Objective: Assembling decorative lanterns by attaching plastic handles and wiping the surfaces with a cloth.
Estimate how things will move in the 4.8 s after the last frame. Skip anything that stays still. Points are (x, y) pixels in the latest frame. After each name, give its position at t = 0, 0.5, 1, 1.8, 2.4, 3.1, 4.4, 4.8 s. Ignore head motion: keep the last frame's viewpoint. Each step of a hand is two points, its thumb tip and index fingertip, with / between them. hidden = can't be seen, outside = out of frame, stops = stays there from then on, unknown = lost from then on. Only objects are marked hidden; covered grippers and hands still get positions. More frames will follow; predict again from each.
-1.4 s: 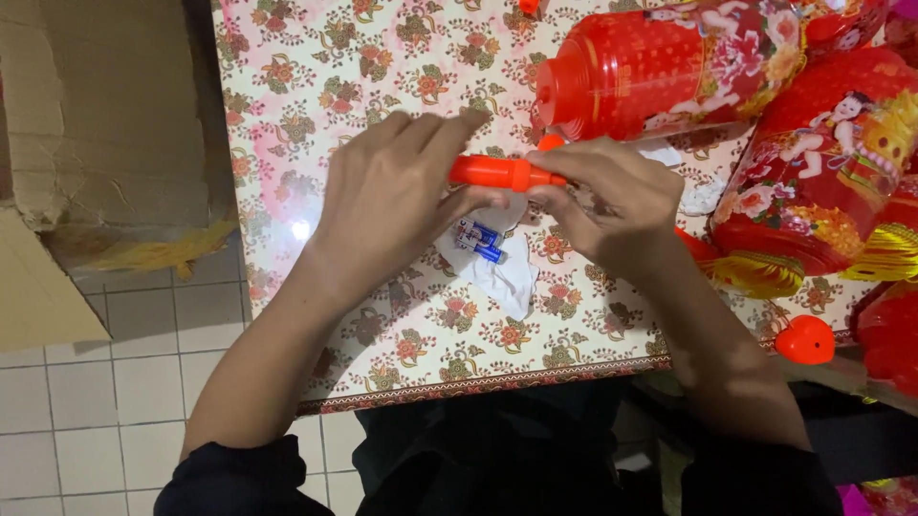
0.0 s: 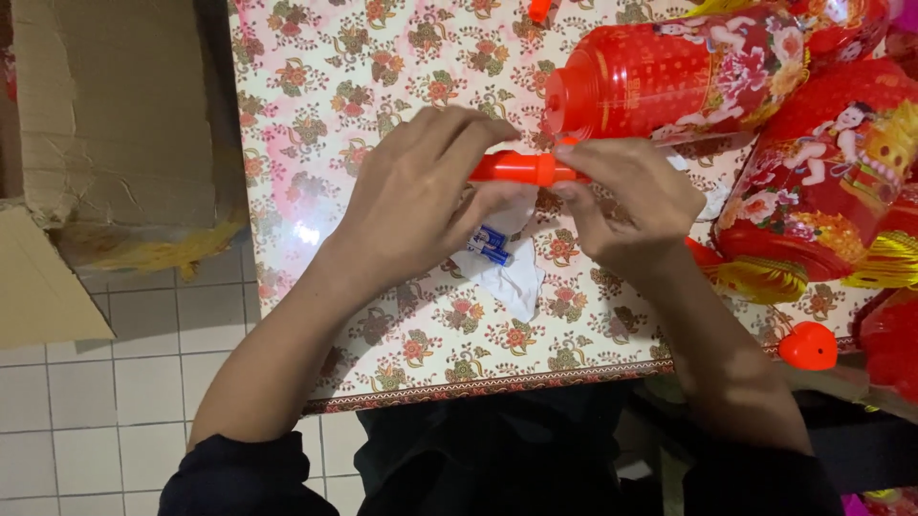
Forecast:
orange-red plastic lantern handle: (516, 169) (519, 177) (525, 190) (468, 168) (471, 164) (368, 119) (450, 150) (490, 155)
red decorated lantern with gold tassel: (680, 77) (680, 77) (680, 77) (661, 71) (644, 96) (456, 72) (595, 123) (619, 133)
white wiping cloth: (674, 159) (674, 159) (674, 159) (674, 159) (619, 134) (579, 116) (585, 153) (773, 45)
left hand: (523, 191)/(505, 148) (527, 191)/(511, 145) (525, 171)/(497, 172) (504, 178)/(473, 184) (540, 222)/(511, 83) (344, 54)/(398, 20) (521, 195)/(527, 125) (539, 170)/(518, 48)
right hand: (563, 178)/(566, 154) (566, 181)/(568, 162) (566, 205)/(563, 173) (598, 121)/(666, 12) (584, 194)/(745, 25) (570, 152)/(578, 112) (704, 127)/(630, 138) (741, 117)/(697, 74)

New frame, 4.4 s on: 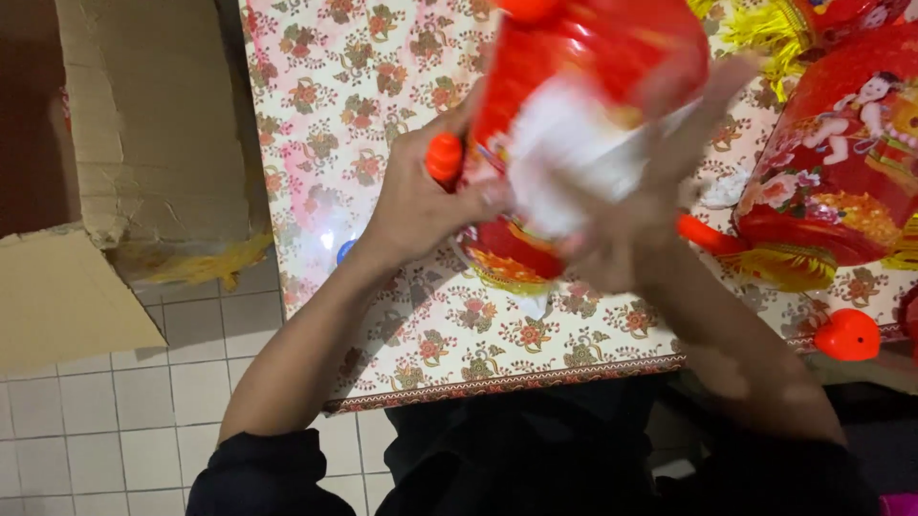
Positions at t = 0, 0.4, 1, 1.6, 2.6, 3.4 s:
orange-red plastic lantern handle: (445, 158) (480, 160) (418, 134) (483, 173) (486, 158) (463, 263)
red decorated lantern with gold tassel: (581, 122) (603, 130) (529, 122) (627, 124) (617, 153) (602, 164)
white wiping cloth: (581, 151) (764, 27) (570, 219) (784, 61) (770, 61) (703, 99)
left hand: (514, 197)/(519, 128) (528, 172)/(499, 56) (466, 153)/(494, 89) (528, 235)/(536, 108) (503, 175)/(509, 73) (481, 202)/(536, 159)
right hand: (701, 116)/(616, 134) (731, 104)/(685, 64) (555, 215)/(537, 231) (750, 112)/(819, 72) (768, 113)/(803, 33) (711, 142)/(737, 23)

